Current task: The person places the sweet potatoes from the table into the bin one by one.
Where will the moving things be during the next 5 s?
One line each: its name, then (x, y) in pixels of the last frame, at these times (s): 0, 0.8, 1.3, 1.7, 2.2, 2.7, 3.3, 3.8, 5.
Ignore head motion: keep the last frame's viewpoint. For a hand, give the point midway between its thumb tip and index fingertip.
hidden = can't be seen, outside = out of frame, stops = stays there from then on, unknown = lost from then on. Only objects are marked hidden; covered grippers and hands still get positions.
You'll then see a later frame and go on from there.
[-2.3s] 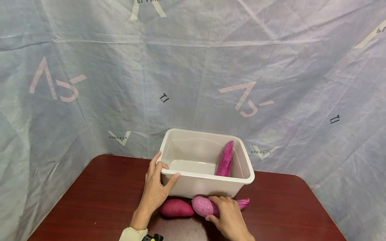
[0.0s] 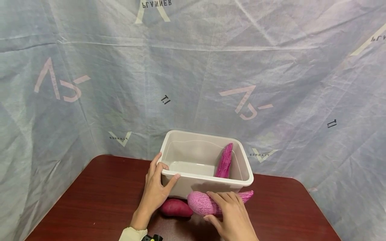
long light purple sweet potato: (215, 203) (211, 198) (208, 189) (204, 180) (202, 172) (199, 164) (197, 159) (194, 158) (195, 154)
right hand: (207, 206) (204, 200) (199, 193) (196, 183) (193, 176) (191, 168) (187, 161) (184, 160) (185, 158)

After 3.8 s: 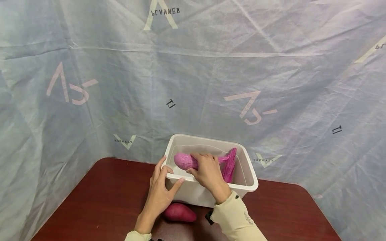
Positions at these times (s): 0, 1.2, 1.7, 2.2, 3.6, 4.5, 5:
long light purple sweet potato: (199, 161) (200, 158) (196, 173) stops
right hand: (189, 164) (189, 162) (191, 159) (194, 160) (199, 188) (193, 197) (189, 201)

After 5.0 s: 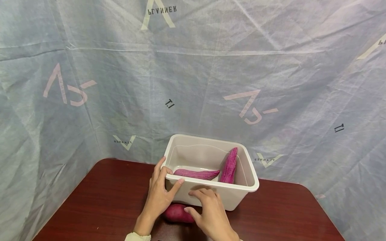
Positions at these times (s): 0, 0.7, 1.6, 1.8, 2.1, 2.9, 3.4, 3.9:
right hand: (188, 203) (181, 208) (179, 211) (178, 211) (177, 212) (175, 212) stops

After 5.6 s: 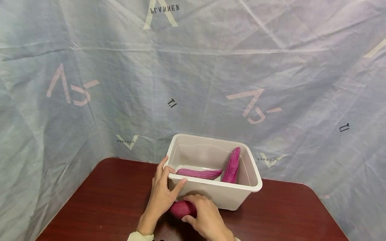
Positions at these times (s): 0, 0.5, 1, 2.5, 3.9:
short dark red sweet potato: (186, 210) (191, 207) (196, 206) (203, 190) (198, 167)
right hand: (183, 210) (188, 208) (193, 206) (201, 190) (208, 164)

